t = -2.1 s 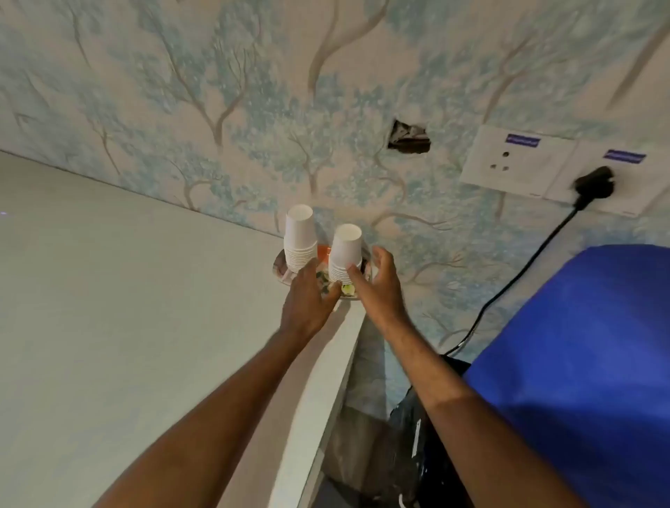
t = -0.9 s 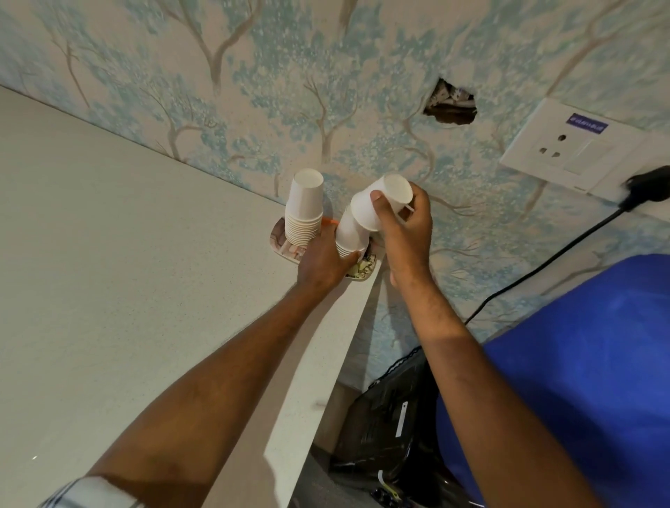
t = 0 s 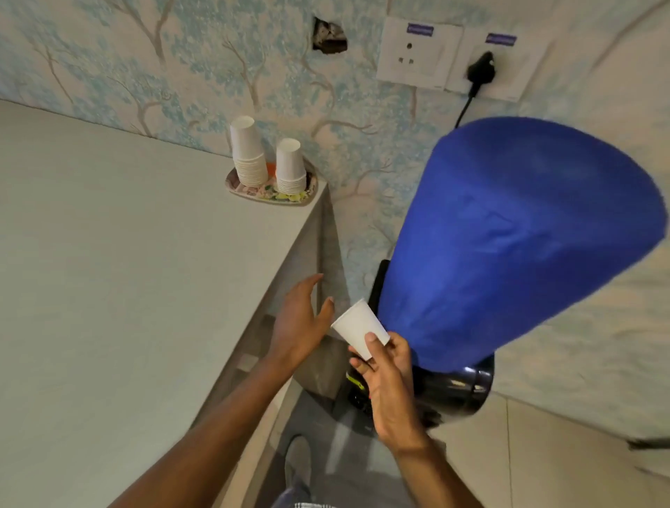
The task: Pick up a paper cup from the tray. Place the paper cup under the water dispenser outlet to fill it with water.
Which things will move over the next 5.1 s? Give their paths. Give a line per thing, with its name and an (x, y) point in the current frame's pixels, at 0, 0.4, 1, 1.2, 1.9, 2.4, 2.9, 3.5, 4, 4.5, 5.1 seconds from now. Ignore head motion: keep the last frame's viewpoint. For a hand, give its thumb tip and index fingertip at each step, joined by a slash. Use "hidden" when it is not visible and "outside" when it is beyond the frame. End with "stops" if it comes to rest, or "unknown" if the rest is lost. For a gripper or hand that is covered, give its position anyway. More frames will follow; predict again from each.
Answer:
white paper cup: (361, 328) (418, 439) (408, 463) (398, 456) (394, 418) (390, 415) stops
left hand: (334, 304)/(322, 278) (366, 389)/(358, 360) (370, 402)/(362, 369) (370, 398)/(364, 364) (373, 387)/(373, 357) stops
right hand: (369, 343)/(377, 340) (410, 472)/(414, 426) (393, 466)/(409, 458) (382, 457)/(404, 451) (381, 423)/(401, 412) (379, 420)/(400, 406) (381, 422)/(404, 407) (378, 435)/(403, 414) (388, 439)/(405, 409) stops

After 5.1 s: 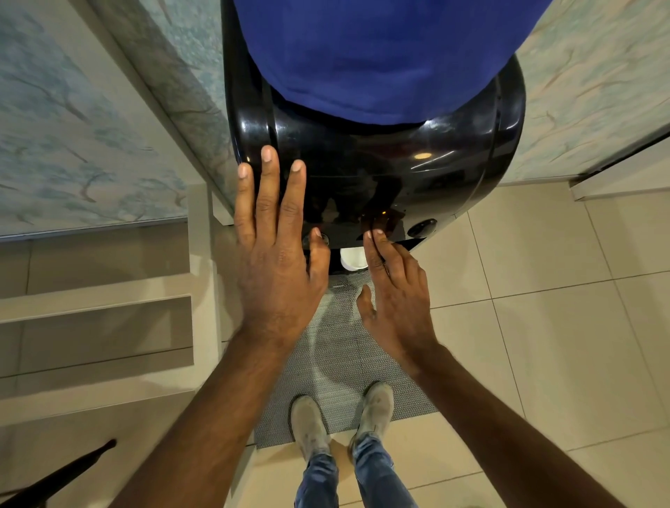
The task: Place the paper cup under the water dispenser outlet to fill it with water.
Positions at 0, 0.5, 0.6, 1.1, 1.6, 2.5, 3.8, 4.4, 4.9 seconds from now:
left hand: (309, 229)/(286, 164) (309, 229)/(287, 165) (310, 228)/(286, 164) (307, 226)/(285, 163) (306, 226)/(284, 162) (306, 227)/(285, 162) (310, 224)/(287, 162) (305, 186)/(272, 121) (306, 186)/(273, 123)
right hand: (368, 290)/(376, 236) (368, 290)/(376, 237) (368, 291)/(377, 237) (368, 290)/(377, 237) (371, 290)/(377, 237) (370, 291)/(377, 237) (369, 289)/(377, 237) (369, 291)/(376, 237) (367, 299)/(380, 255)

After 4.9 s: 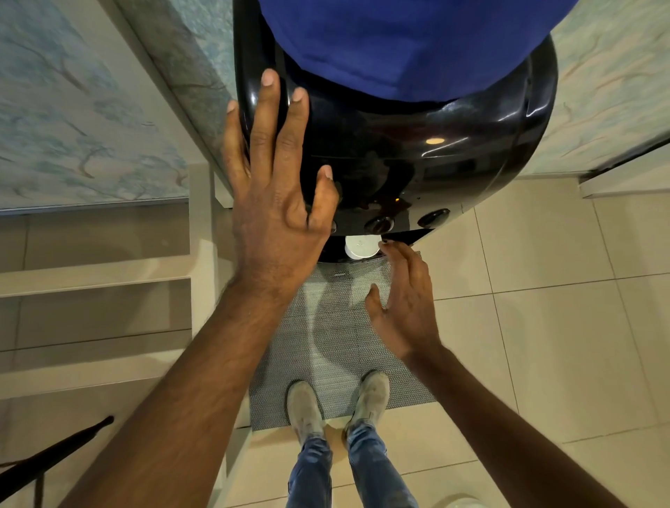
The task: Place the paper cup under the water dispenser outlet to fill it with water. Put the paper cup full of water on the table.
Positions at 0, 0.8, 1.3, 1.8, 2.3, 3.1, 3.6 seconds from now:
white paper cup: (362, 246) (362, 246) (367, 249) (389, 280) (442, 260) hidden hidden
left hand: (317, 166)/(286, 95) (314, 163)/(286, 102) (316, 169)/(285, 98) (324, 173)/(294, 97) (226, 171)/(158, 69) unknown
right hand: (372, 288)/(388, 243) (346, 256)/(370, 234) (352, 259)/(371, 234) (368, 303)/(395, 263) (383, 315)/(433, 219) unknown

